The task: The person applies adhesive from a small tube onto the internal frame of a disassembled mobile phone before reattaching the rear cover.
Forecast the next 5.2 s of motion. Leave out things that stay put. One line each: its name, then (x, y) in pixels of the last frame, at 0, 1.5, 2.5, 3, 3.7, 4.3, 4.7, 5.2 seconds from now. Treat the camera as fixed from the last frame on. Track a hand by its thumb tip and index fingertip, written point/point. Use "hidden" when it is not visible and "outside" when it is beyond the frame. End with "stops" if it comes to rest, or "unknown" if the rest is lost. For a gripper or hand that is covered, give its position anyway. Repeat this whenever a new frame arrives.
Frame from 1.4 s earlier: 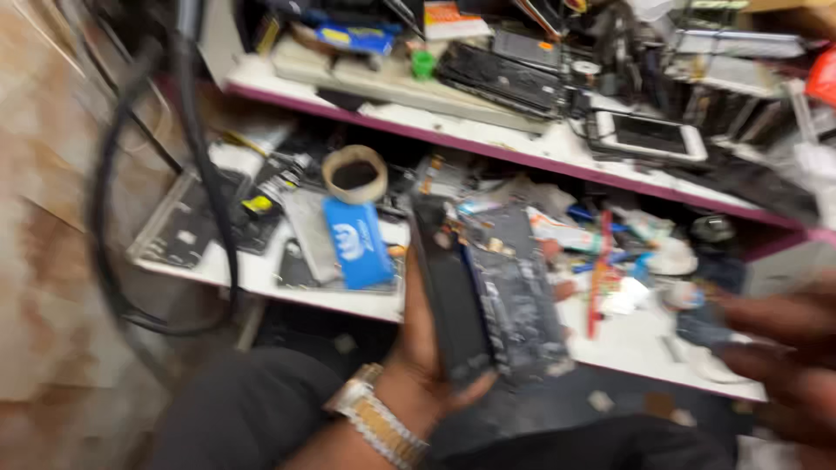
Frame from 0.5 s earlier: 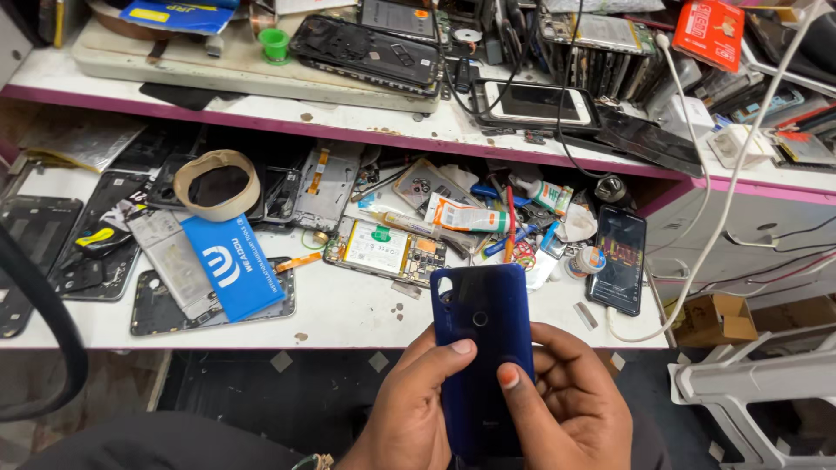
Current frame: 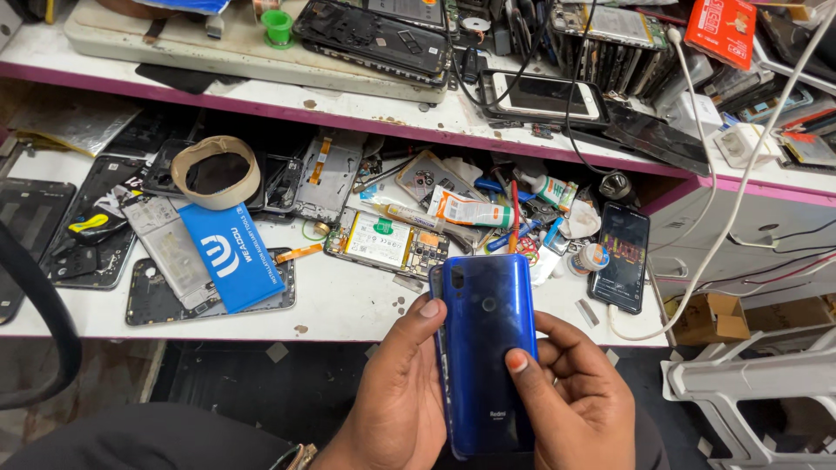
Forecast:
blue phone body with exposed battery: (481, 356) (442, 304) (443, 302) (423, 288) (375, 269) (282, 224) (322, 226) (391, 239)
blue phone rear cover with black inside: (491, 355) (362, 344) (369, 348) (355, 350) (318, 331) (214, 299) (251, 293) (317, 297)
red-orange tweezers: (513, 217) (513, 217) (513, 217) (513, 217) (513, 217) (514, 215) (497, 194) (507, 244)
left hand: (431, 299)/(482, 282) (272, 265)/(413, 240) (267, 268)/(416, 248) (252, 282)/(407, 274) (230, 263)/(314, 238) (56, 250)/(187, 188) (139, 229)/(250, 185) (207, 226)/(307, 195)
right hand: (515, 360)/(529, 319) (466, 401)/(499, 304) (461, 385)/(501, 311) (440, 405)/(460, 378) (580, 329)/(596, 320) (518, 250)/(534, 226) (521, 232)/(522, 213) (559, 220)/(568, 186)

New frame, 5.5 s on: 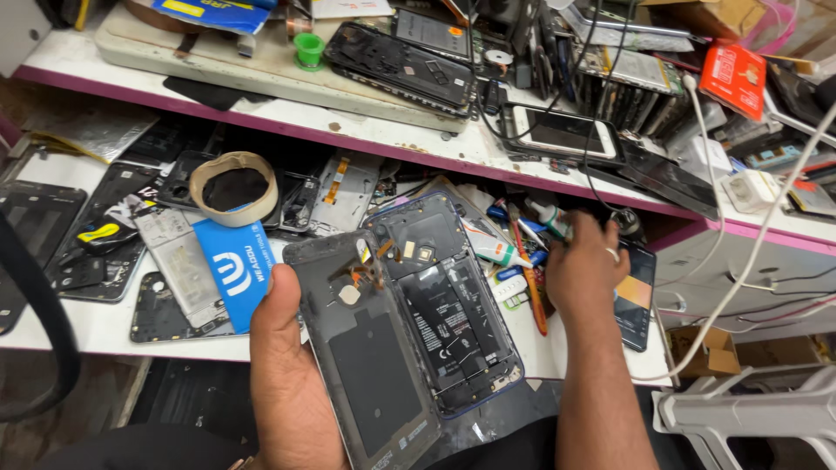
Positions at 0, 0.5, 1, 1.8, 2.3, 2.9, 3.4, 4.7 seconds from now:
blue phone body with exposed battery: (447, 303) (430, 304) (422, 302) (426, 300) (421, 299) (447, 331) (432, 316) (420, 322)
blue phone rear cover with black inside: (363, 352) (348, 360) (342, 358) (345, 352) (335, 351) (369, 364) (363, 359) (361, 358)
small white and green adhesive tube: (555, 222) (530, 211) (583, 210) (597, 233) (590, 204) hidden hidden hidden
left hand: (244, 266)/(347, 236) (233, 286)/(332, 251) (249, 285)/(341, 254) (264, 278)/(348, 249) (265, 271)/(343, 245) (307, 272)/(386, 270) (284, 273)/(398, 261) (310, 275)/(399, 260)
right hand: (555, 244)/(565, 220) (540, 235)/(539, 190) (574, 219)/(588, 209) (591, 232)/(602, 236) (586, 197)/(584, 189) (453, 252)/(441, 250) (460, 240)/(471, 284) (489, 295)/(482, 294)

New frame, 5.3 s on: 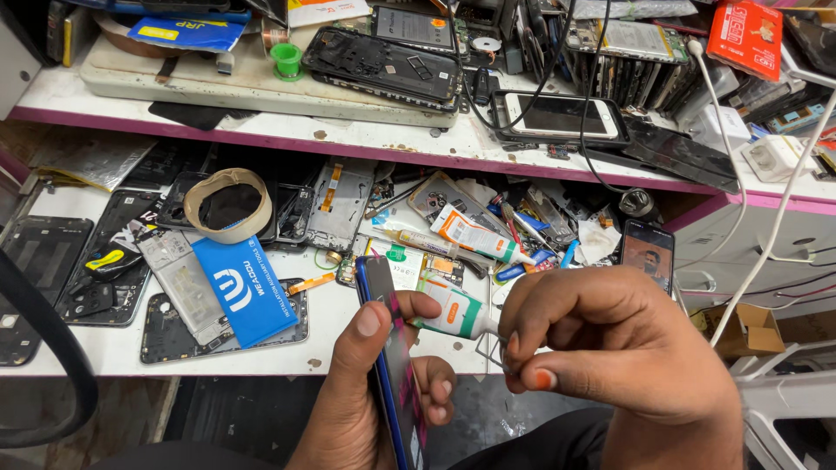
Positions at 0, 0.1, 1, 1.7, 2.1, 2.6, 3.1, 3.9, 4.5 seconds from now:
blue phone body with exposed battery: (395, 366) (395, 363) (386, 359) (365, 354) (357, 355) (344, 352) (366, 356) (372, 355) (429, 341)
small white and green adhesive tube: (452, 311) (451, 311) (428, 299) (414, 281) (406, 279) (389, 276) (423, 288) (463, 266) (522, 206)
small SIM card tray: (490, 349) (492, 345) (487, 289) hidden hidden (476, 295) stops
left hand: (370, 301)/(431, 311) (374, 305)/(430, 318) (365, 286)/(414, 302) (317, 278)/(392, 285) (301, 278)/(390, 282) (282, 277)/(374, 280) (326, 280)/(405, 287) (336, 278)/(384, 302) (364, 280)/(414, 283)
right hand: (537, 374)/(532, 357) (534, 378)/(528, 351) (513, 303)/(492, 282) (446, 258)/(462, 303) (447, 275)/(441, 272) (532, 246)/(527, 239) (473, 257)/(453, 253) (469, 267)/(474, 256) (509, 216)/(506, 207)

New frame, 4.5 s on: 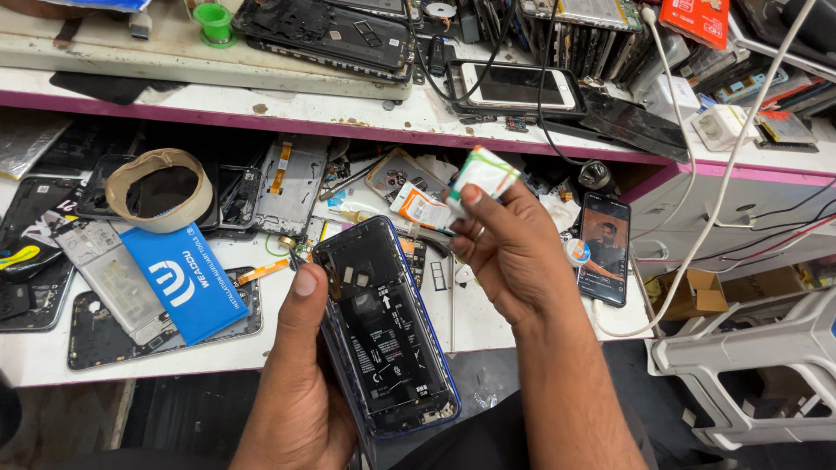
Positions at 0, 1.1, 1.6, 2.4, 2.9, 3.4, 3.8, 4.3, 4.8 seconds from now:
blue phone body with exposed battery: (387, 326) (410, 338) (404, 327) (351, 302) (342, 306) stops
blue phone rear cover with black inside: (342, 359) (340, 368) (340, 368) (324, 356) (326, 350) stops
small white and green adhesive tube: (481, 180) (490, 215) (493, 218) (367, 272) (350, 275) stops
left hand: (309, 266)/(370, 266) (286, 270)/(420, 269) (286, 270)/(410, 267) (231, 273)/(335, 242) (238, 279)/(328, 240) (248, 277)/(329, 243) (249, 277)/(330, 242) (247, 275)/(331, 244) (239, 278)/(328, 244)
right hand: (467, 190)/(465, 182) (542, 174)/(478, 196) (514, 179)/(472, 197) (365, 285)/(352, 256) (348, 287)/(345, 256) (345, 286)/(346, 261) stops

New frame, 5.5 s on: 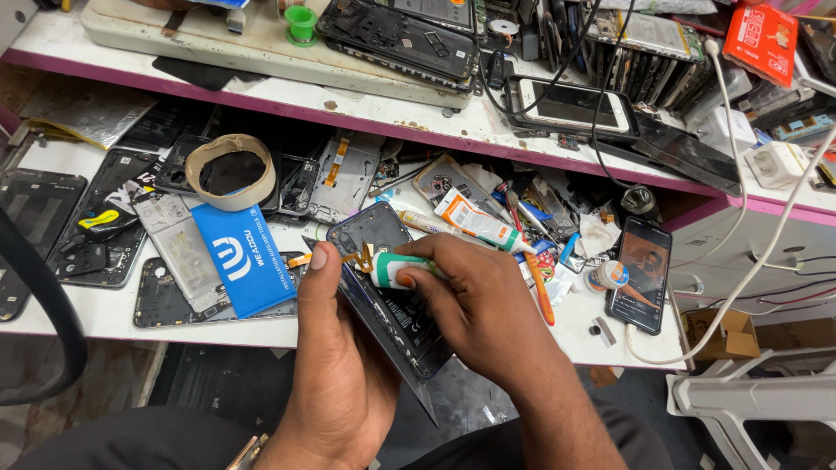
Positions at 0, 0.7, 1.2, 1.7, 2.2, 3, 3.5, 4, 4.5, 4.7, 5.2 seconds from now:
blue phone rear cover with black inside: (378, 330) (374, 329) (383, 334) (383, 332) (390, 332) stops
small white and green adhesive tube: (404, 272) (403, 273) (414, 272) (406, 270) (416, 275) (429, 261) stops
left hand: (311, 245)/(385, 225) (310, 249)/(382, 227) (323, 250)/(394, 233) (316, 252)/(399, 239) (324, 249)/(394, 229) (325, 251)/(401, 233) stops
right hand: (404, 274)/(405, 255) (404, 275)/(404, 258) (405, 286)/(409, 254) (400, 287)/(399, 256) (388, 294)/(392, 258) (428, 242)/(410, 246) (421, 241)/(411, 246) stops

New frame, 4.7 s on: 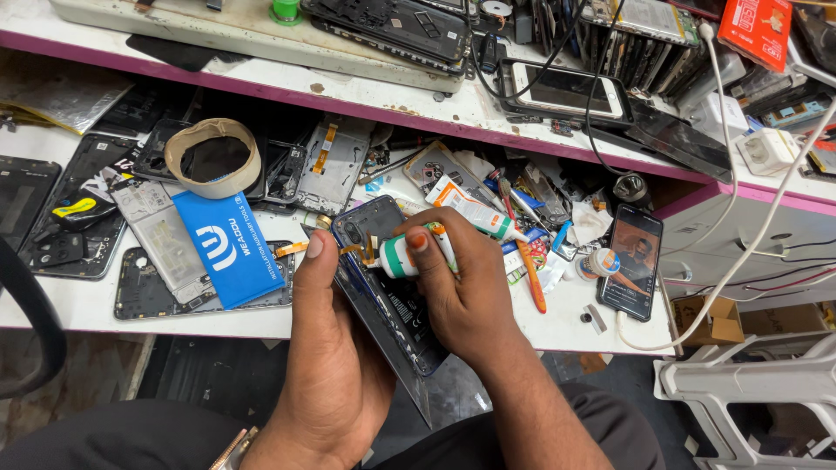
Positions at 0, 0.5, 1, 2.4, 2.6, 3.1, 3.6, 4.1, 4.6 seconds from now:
blue phone body with exposed battery: (392, 287) (390, 288) (387, 286) (380, 284) (377, 281) (375, 282) (372, 281) (369, 276) (364, 277)
blue phone rear cover with black inside: (376, 329) (375, 327) (372, 328) (366, 325) (364, 322) (361, 322) (357, 319) (353, 316) (347, 312)
small white and green adhesive tube: (415, 253) (414, 255) (413, 257) (409, 263) (409, 262) (409, 268) (407, 269) stops
left hand: (308, 242)/(386, 224) (308, 240)/(387, 223) (302, 240)/(385, 223) (291, 238)/(379, 220) (287, 236)/(379, 214) (283, 233)/(374, 216) (282, 232)/(372, 216) (273, 234)/(368, 215) (264, 229)/(362, 212)
right hand: (411, 231)/(402, 235) (408, 233)/(400, 240) (407, 234)/(400, 243) (402, 240)/(399, 245) (403, 239)/(400, 244) (401, 243)/(398, 248) (400, 244)/(399, 247) (398, 245)/(396, 251) (394, 249)/(395, 257)

